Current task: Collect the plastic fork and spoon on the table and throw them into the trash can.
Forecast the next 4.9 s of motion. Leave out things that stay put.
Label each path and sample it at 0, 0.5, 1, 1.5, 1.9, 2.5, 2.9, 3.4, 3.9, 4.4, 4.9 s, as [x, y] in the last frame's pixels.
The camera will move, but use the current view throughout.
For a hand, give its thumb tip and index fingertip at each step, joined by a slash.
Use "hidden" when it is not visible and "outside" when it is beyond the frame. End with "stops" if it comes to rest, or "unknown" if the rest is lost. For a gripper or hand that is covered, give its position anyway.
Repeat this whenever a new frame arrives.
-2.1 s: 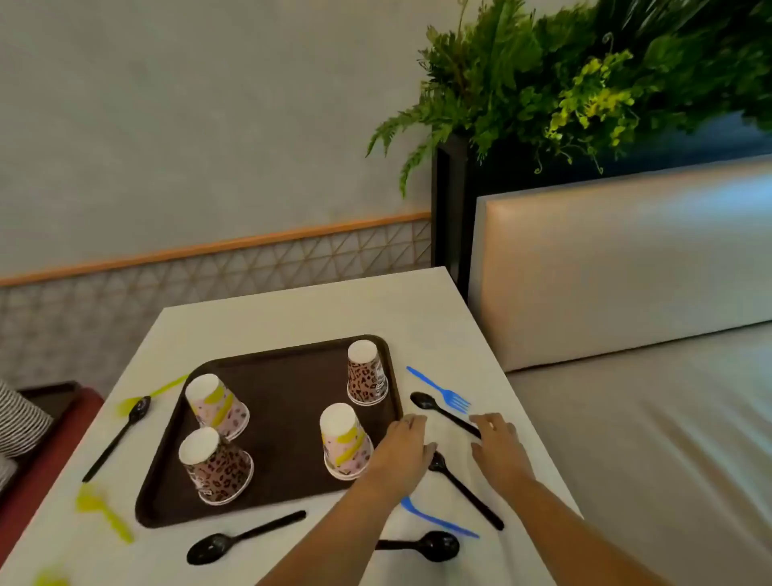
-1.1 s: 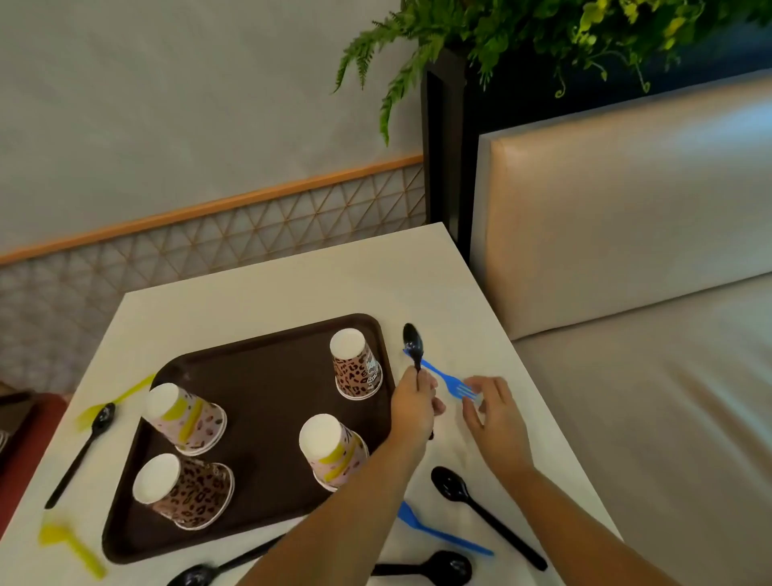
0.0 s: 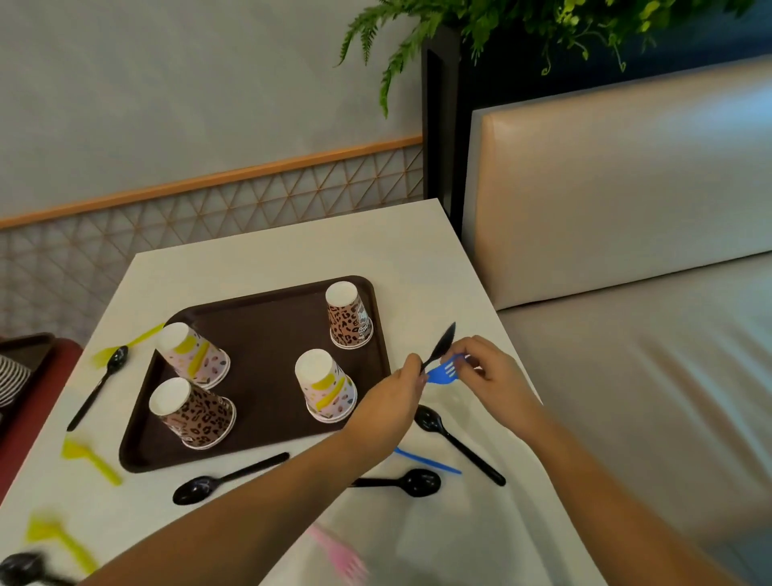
black plastic spoon: [438, 349] [391, 385] [365, 410] [381, 421] [407, 450] [379, 419] [208, 432] [118, 517] hidden hidden hidden
blue plastic fork: [439, 375] [394, 406] [371, 427] [383, 436] [405, 463] [386, 431] [247, 440] hidden hidden hidden hidden
black plastic spoon: [458, 445] [448, 435] [404, 413] [408, 399] [454, 370] [447, 367] [303, 417] [190, 506] hidden hidden hidden
blue plastic fork: [425, 460] [425, 460] [392, 444] [411, 414] [445, 382] [445, 375] [312, 422] [206, 501] hidden hidden hidden
black plastic spoon: [399, 482] [399, 482] [399, 482] [399, 482] [403, 481] [399, 435] [252, 417] hidden hidden hidden hidden
pink plastic fork: [338, 553] [338, 553] [338, 553] [338, 553] [338, 553] [338, 553] [338, 553] [338, 553] [338, 553] [373, 530] [324, 487]
bunch of black, blue and pink plastic cutlery: hidden hidden hidden hidden hidden hidden hidden hidden [200, 485] [187, 460] [145, 459]
left hand: [426, 373]/[420, 374] [379, 417]/[378, 425] [355, 440]/[354, 447] [390, 461]/[369, 445] [391, 478]/[384, 461] [380, 440]/[377, 431] [255, 447]/[272, 429] [196, 514]/[187, 558] [209, 492]/[227, 488] [200, 465]/[203, 472] [159, 465]/[159, 475]
right hand: [454, 359]/[444, 360] [452, 445]/[453, 424] [395, 445]/[406, 427] [419, 415]/[427, 408] [447, 390]/[456, 395] [439, 391]/[430, 391] [321, 445]/[306, 464] [211, 522]/[196, 556] [227, 538]/[232, 517] [328, 533]/[342, 500] [332, 515]/[334, 475]

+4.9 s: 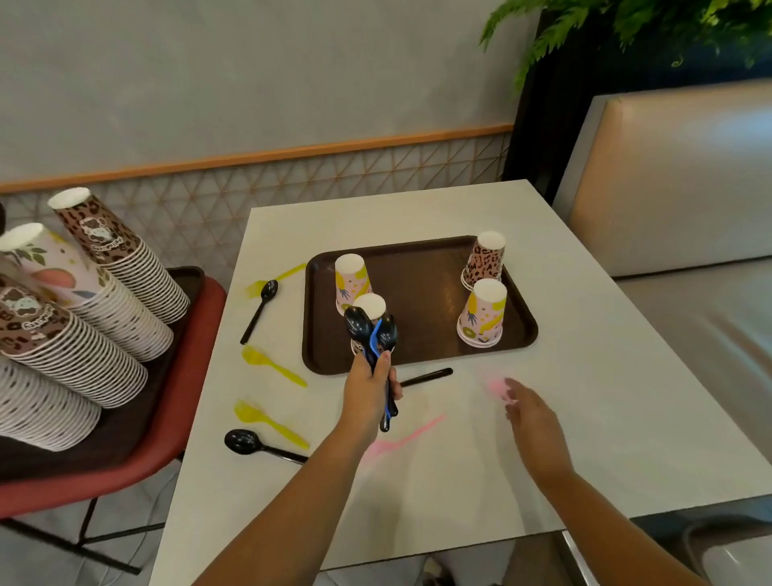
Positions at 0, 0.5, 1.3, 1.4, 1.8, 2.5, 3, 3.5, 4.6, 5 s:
pink plastic fork: [498, 388] [383, 439] [389, 383] [384, 382] [319, 356] [256, 353] hidden hidden hidden hidden
pink plastic fork: [402, 441] [376, 453] [394, 386] [390, 386] [326, 363] hidden hidden hidden hidden hidden
black plastic spoon: [416, 381] [416, 381] [392, 392] [395, 389] [345, 405] [248, 336] hidden hidden hidden hidden
black plastic spoon: [264, 448] [264, 448] [264, 448] [264, 448] [264, 448] [264, 448] [264, 448] [258, 434] [261, 343] [267, 307]
yellow plastic fork: [270, 423] [270, 423] [270, 423] [270, 423] [270, 423] [270, 423] [270, 423] [245, 414] [255, 354] [265, 306]
yellow plastic fork: [273, 365] [273, 365] [273, 365] [273, 365] [273, 365] [273, 365] [273, 365] [273, 365] [250, 350] [264, 299]
bunch of black, blue and pink plastic cutlery: [375, 344] [332, 359] [319, 360] [319, 362] [290, 383] [230, 372] [210, 359] [198, 349] [176, 318] [187, 306]
left hand: [384, 351]/[391, 356] [348, 366]/[347, 375] [339, 365]/[336, 380] [339, 366]/[336, 379] [307, 386]/[311, 381] [248, 378]/[262, 369] [221, 378]/[216, 379] [211, 360]/[210, 361] [193, 329]/[191, 330] [200, 314]/[200, 316]
right hand: [511, 408]/[506, 379] [382, 457]/[376, 422] [400, 386]/[390, 369] [394, 387]/[388, 370] [322, 374]/[323, 387] [248, 354]/[236, 366] [240, 355]/[230, 370] [264, 434]/[264, 408] [271, 363]/[273, 362] [265, 316]/[264, 316]

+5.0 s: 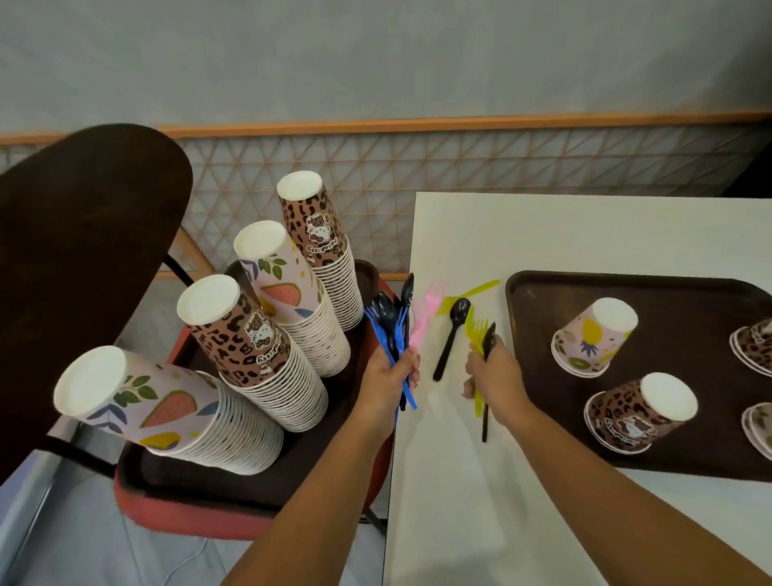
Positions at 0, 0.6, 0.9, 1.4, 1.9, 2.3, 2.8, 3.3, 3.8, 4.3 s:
black plastic spoon: [451, 337] [469, 338] [479, 296] hidden hidden hidden hidden hidden hidden hidden
yellow plastic fork: [468, 294] [468, 294] [468, 294] [457, 312] hidden hidden hidden hidden hidden hidden
bunch of black, blue and pink plastic cutlery: [399, 333] [405, 314] [402, 311] [396, 311] [393, 323] [447, 373] [659, 546] outside outside outside
bunch of yellow and black plastic cutlery: hidden [461, 322] [474, 296] [453, 295] [484, 282] [533, 375] outside outside hidden outside
left hand: [413, 346]/[416, 350] [417, 326]/[421, 335] [414, 324]/[417, 331] [408, 326]/[411, 332] [407, 340]/[410, 350] [459, 401]/[460, 416] [665, 582]/outside outside outside outside
right hand: [474, 354]/[473, 354] [459, 342]/[475, 349] [468, 307]/[474, 315] [459, 312]/[463, 300] [468, 280]/[454, 296] [506, 365]/[504, 372] [755, 575]/[724, 566] outside outside outside

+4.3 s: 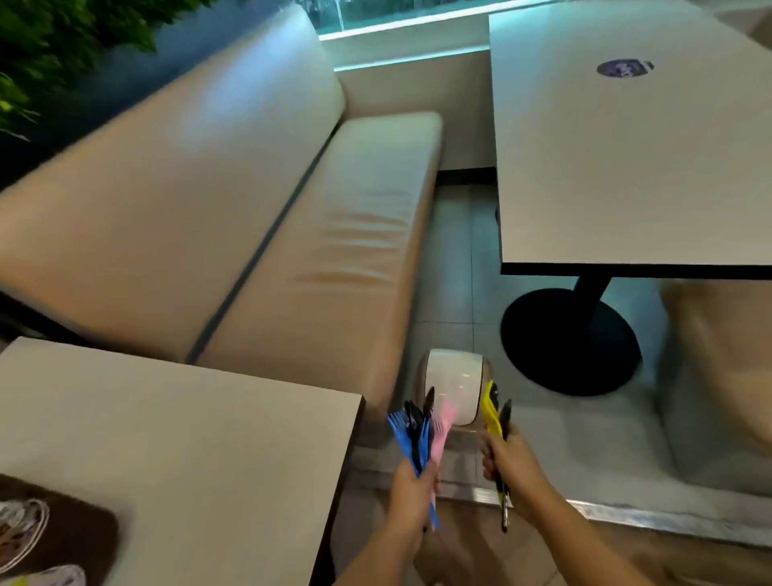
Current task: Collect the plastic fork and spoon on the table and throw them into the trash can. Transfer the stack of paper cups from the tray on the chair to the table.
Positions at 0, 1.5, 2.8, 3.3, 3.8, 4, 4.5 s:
left hand: [435, 462]/[441, 468] [453, 399]/[443, 397] outside unknown
right hand: [487, 433]/[483, 434] [459, 393]/[455, 392] outside outside unknown

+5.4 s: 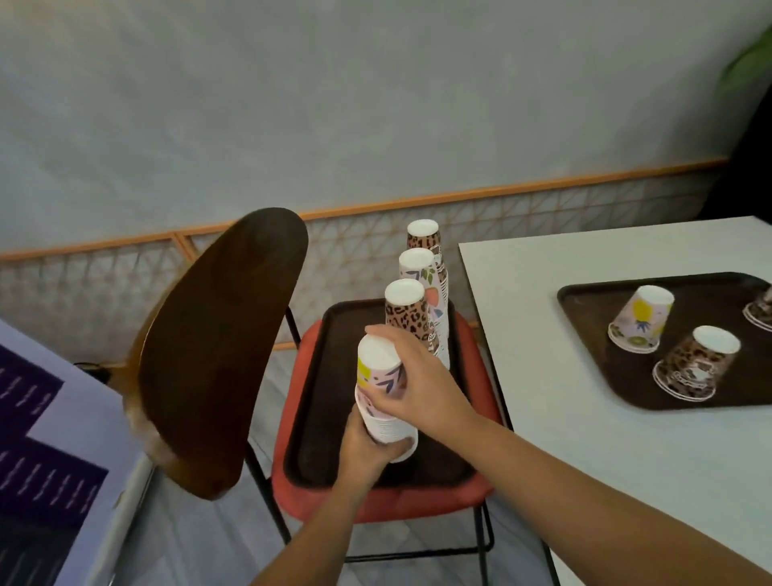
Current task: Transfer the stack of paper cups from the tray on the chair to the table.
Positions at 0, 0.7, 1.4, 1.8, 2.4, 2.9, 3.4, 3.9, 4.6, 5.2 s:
stack of pink fruit-print paper cups: [385, 396] [448, 375] [560, 293] [576, 302] [583, 290] stops
stack of leopard-print paper cups: [409, 314] [409, 314] [409, 314] [409, 314] [409, 314] [410, 347] [425, 348] [474, 327] [615, 337] [620, 346]
left hand: [415, 441]/[381, 391] [455, 461]/[427, 400] [587, 358]/[547, 324] [587, 367]/[558, 332] [512, 350]/[505, 331] [438, 375]/[385, 330] [448, 409]/[413, 363] [478, 402]/[447, 364] [618, 418]/[570, 379] [623, 430]/[568, 381]
right hand: [362, 385]/[366, 325] [429, 358]/[458, 283] [562, 262]/[577, 222] [577, 273]/[592, 237] [511, 259]/[519, 235] [394, 323]/[399, 277] [411, 335]/[425, 294] [472, 300]/[504, 244] [630, 308]/[658, 259] [626, 315]/[660, 262]

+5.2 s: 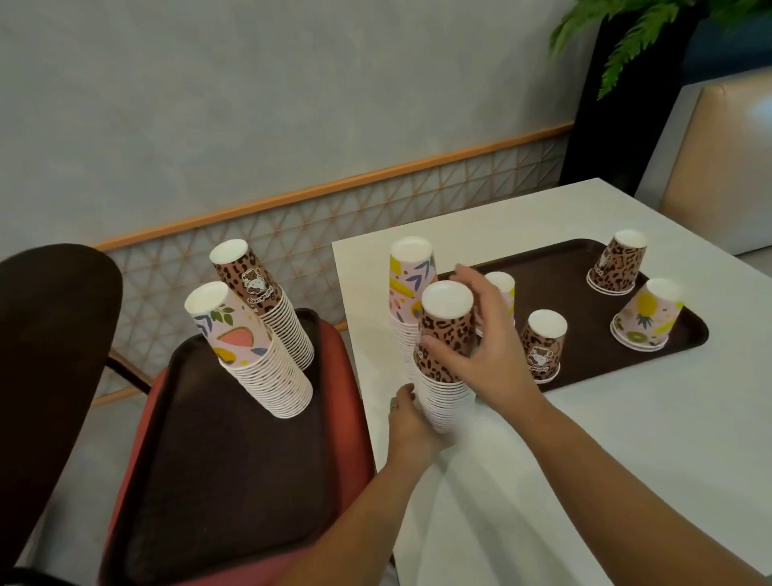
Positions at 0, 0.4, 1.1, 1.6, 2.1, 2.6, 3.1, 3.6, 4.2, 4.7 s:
stack of pink fruit-print paper cups: [250, 352] [250, 352] [244, 344] [259, 351] [298, 329] [370, 359] [376, 368] [381, 346] stops
stack of leopard-print paper cups: [264, 300] [264, 300] [264, 300] [264, 300] [264, 300] [264, 300] [264, 300] [264, 300] [258, 301] [265, 316]
left hand: [468, 437]/[421, 390] [333, 415]/[298, 393] [294, 397]/[258, 361] [299, 402]/[265, 362] [332, 395]/[308, 346] [399, 422]/[384, 379] [404, 438]/[380, 376] [286, 362]/[240, 340] [296, 350]/[268, 315] [300, 367]/[273, 328]
right hand: [422, 337]/[453, 270] [292, 304]/[304, 263] [203, 345]/[227, 290] [218, 355]/[246, 298] [258, 325]/[297, 264] [344, 326]/[351, 277] [342, 332]/[344, 279] [238, 313]/[252, 257] [228, 300]/[256, 258] [227, 322]/[259, 275]

